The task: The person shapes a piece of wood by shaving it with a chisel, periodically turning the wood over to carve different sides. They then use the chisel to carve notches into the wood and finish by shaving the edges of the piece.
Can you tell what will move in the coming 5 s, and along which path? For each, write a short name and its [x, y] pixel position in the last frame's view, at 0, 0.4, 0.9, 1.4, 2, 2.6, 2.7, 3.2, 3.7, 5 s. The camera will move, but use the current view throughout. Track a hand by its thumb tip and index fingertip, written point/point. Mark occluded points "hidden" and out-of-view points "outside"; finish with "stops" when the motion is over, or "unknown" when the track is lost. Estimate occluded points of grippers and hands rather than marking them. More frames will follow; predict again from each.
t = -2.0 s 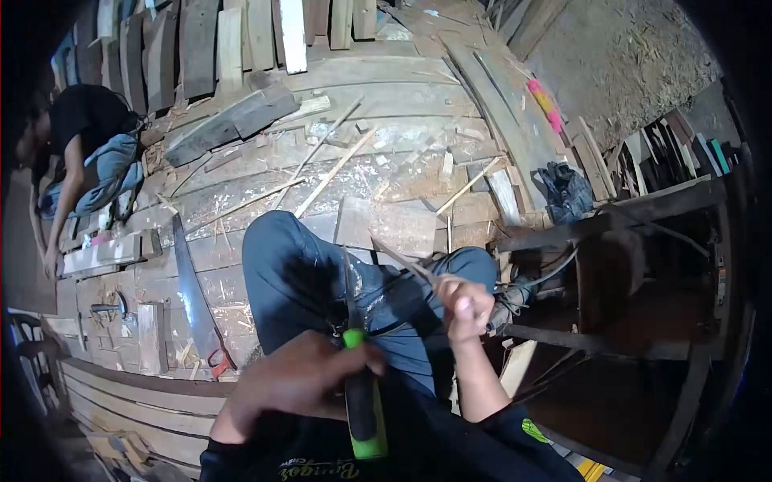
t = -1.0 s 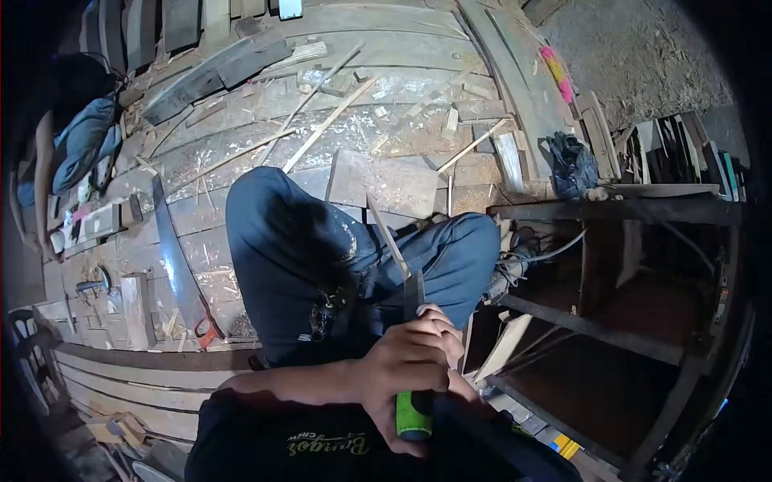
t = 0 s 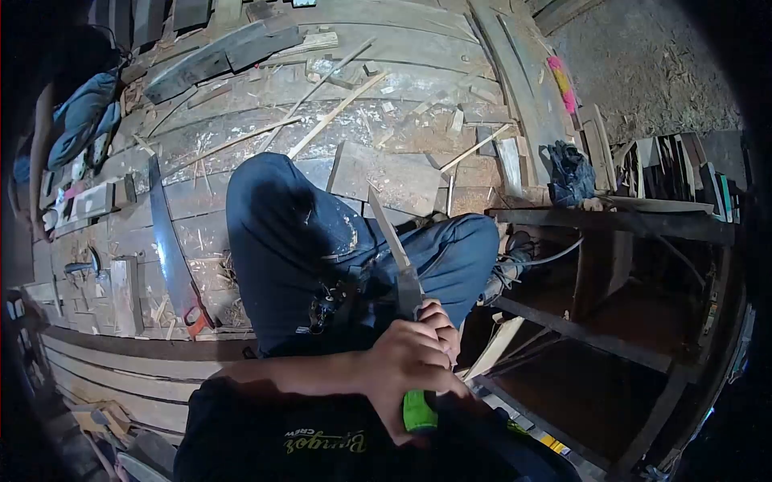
chisel with green and black handle: [413, 349] [414, 345] [409, 346] [409, 329] [412, 336] [400, 310] [406, 310] [409, 311] [400, 304] [394, 296]
left hand: [423, 446]/[453, 399] [425, 427]/[427, 384] [414, 433]/[439, 387] [418, 416]/[442, 367] [419, 423]/[422, 370] [411, 402]/[416, 356] [414, 388]/[415, 345] [423, 389]/[411, 340] [412, 384]/[414, 328] [409, 368]/[405, 323]

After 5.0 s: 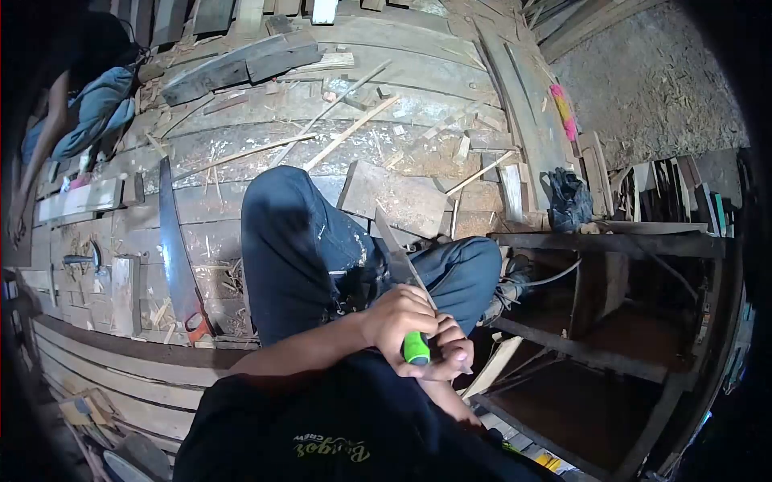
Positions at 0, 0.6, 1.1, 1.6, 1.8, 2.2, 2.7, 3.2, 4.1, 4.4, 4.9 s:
chisel with green and black handle: [409, 308] [391, 279] [411, 305] [411, 288] [418, 288] [414, 281] [408, 284] [407, 271] [393, 229] [418, 273] [420, 255]
thin wooden slat with angled tip: [419, 280] [425, 293] [415, 274] [403, 254] [414, 260] [420, 258] [415, 258] [432, 292] [437, 262] [429, 247] [446, 261]
left hand: [421, 376]/[418, 335] [410, 327]/[408, 291] [423, 373]/[422, 331] [424, 351]/[423, 308] [433, 353]/[425, 312] [427, 350]/[424, 302] [419, 355]/[417, 309] [419, 324]/[419, 284] [412, 263]/[410, 245] [434, 338]/[426, 294] [435, 311]/[432, 268]
right hand: [460, 353]/[440, 348] [471, 354]/[449, 350] [463, 356]/[445, 350] [466, 346]/[444, 342] [470, 339]/[451, 340] [477, 339]/[455, 338] [468, 339]/[447, 337] [470, 330]/[452, 333] [498, 314]/[478, 324] [492, 314]/[474, 322] [498, 299]/[480, 314]

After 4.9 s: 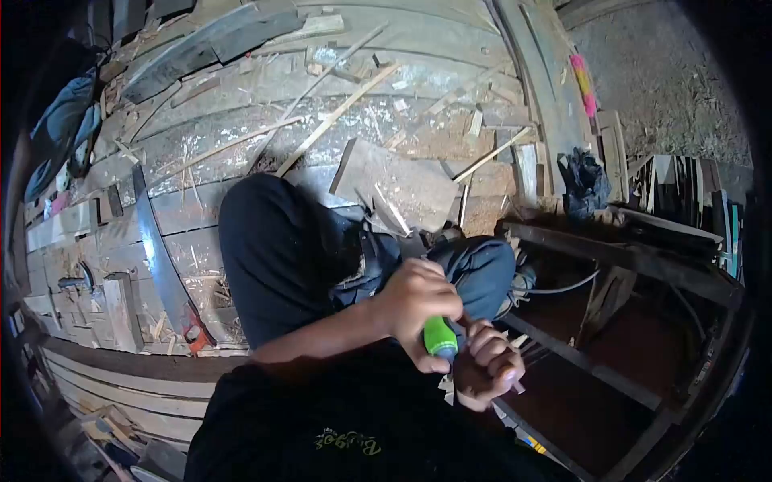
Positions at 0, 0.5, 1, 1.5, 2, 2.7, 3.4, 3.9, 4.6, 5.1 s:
chisel with green and black handle: [428, 301] [400, 231] [457, 332] [437, 325] [380, 393] outside outside hidden hidden [274, 180]
thin wooden slat with angled tip: [458, 313] [474, 284] [462, 293] [462, 274] [466, 353] outside outside outside hidden [691, 435]
left hand: [443, 370]/[442, 315] [390, 235]/[424, 235] [472, 391]/[468, 341] [451, 390]/[450, 336] [355, 433]/[405, 378] [511, 478]/[501, 465] outside outside unknown
right hand: [513, 375]/[491, 372] [557, 308]/[531, 321] [545, 333]/[518, 341] [562, 312]/[536, 322] [544, 402]/[523, 382] outside unknown

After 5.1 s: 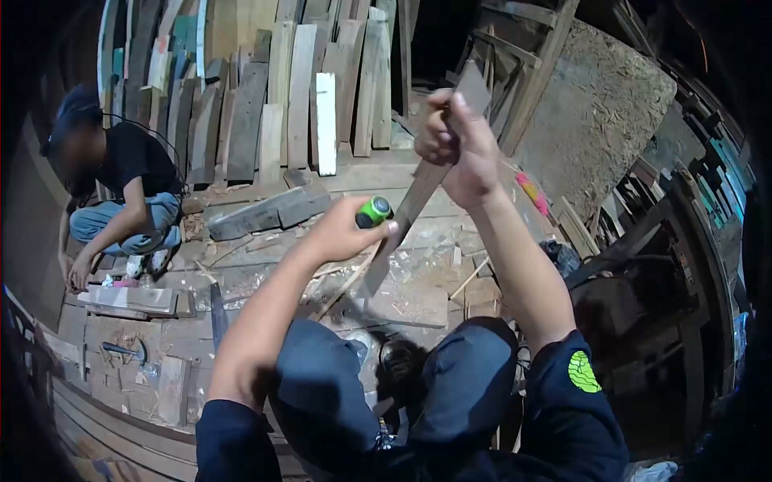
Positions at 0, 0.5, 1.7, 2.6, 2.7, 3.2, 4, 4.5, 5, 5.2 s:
chisel with green and black handle: [370, 216] [358, 198] [364, 209] [344, 222] [354, 251] [413, 269] [444, 298] [439, 310] [431, 295] [429, 287]
thin wooden slat with angled tip: [416, 199] [465, 234] [454, 240] [432, 256] [426, 270] [429, 289] [434, 305] [428, 296] [420, 287] [428, 298]
left hand: [396, 227]/[382, 223] [386, 192]/[381, 196] [340, 199]/[360, 212] [299, 200]/[332, 229] [289, 236]/[337, 260] [399, 289]/[423, 288] [471, 328]/[463, 321] [460, 346]/[461, 330] [456, 313]/[456, 309] [449, 302]/[447, 302]
right hand: [459, 94]/[430, 102] [507, 195]/[499, 207] [482, 219]/[479, 237] [458, 259]/[452, 275] [454, 282]/[445, 294] [447, 315]/[440, 327] [436, 346]/[441, 346] [439, 335]/[445, 343] [436, 327]/[444, 334] [444, 324]/[447, 335]

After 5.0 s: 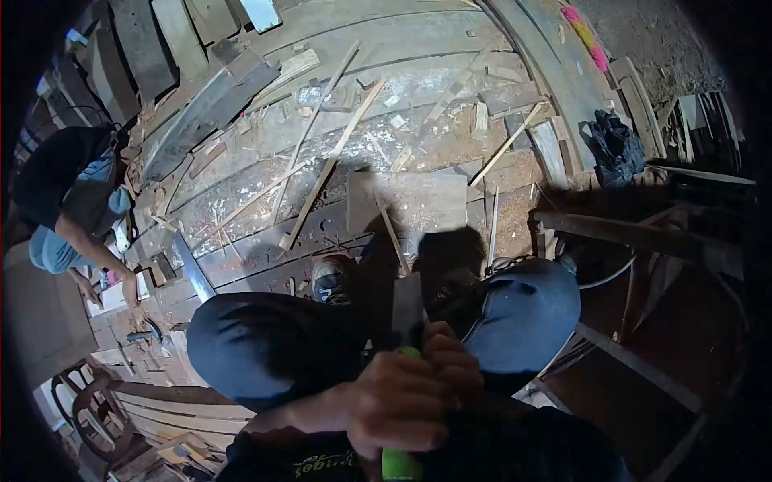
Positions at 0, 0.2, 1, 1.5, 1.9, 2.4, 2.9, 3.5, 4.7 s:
chisel with green and black handle: [405, 371] [404, 348] [439, 345] [431, 367] [414, 373] [382, 373] [385, 345] [397, 359] [425, 330]
thin wooden slat with angled tip: [405, 270] [419, 296] [441, 300] [399, 289] [389, 298] [374, 265] [410, 291] [421, 300] [440, 290]
left hand: [424, 474]/[440, 427] [427, 427]/[430, 402] [455, 449]/[465, 379] [476, 423]/[479, 377] [457, 428]/[453, 368] [411, 448]/[420, 389] [393, 461]/[403, 385] [397, 474]/[411, 402] [446, 449]/[440, 380]
right hand: [420, 381]/[434, 380] [433, 380]/[440, 380] [451, 372]/[448, 372] [464, 343]/[451, 343] [460, 363]/[441, 346] [414, 381]/[404, 363] [399, 407]/[413, 382] [412, 401]/[424, 385] [444, 369]/[449, 375]

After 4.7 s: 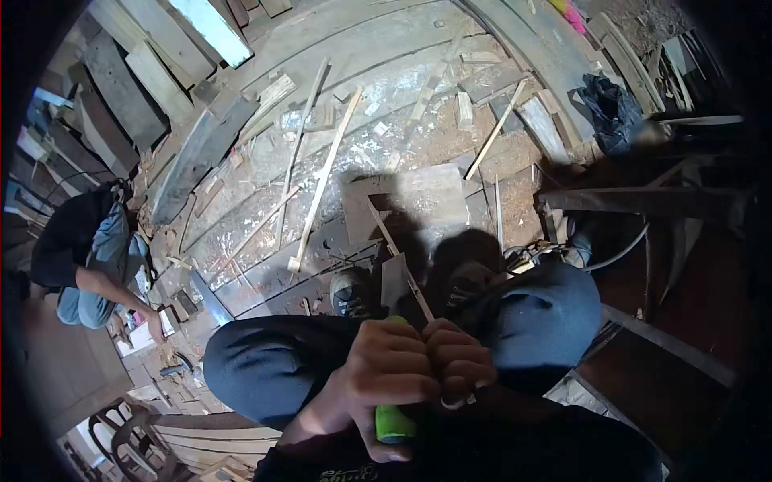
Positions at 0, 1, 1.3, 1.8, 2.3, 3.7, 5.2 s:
chisel with green and black handle: [393, 343] [398, 338] [400, 321] [409, 328] [411, 341] [374, 329] [404, 298]
left hand: [414, 464]/[421, 392] [413, 449]/[415, 387] [419, 427]/[418, 369] [412, 438]/[421, 372] [433, 440]/[435, 381] [357, 446]/[389, 374] [410, 352]/[412, 321]
right hand: [428, 379]/[441, 383] [428, 391]/[448, 385] [437, 389]/[450, 387] [462, 380]/[459, 382] [461, 380]/[456, 382] [402, 449]/[407, 413] [397, 433]/[426, 418]

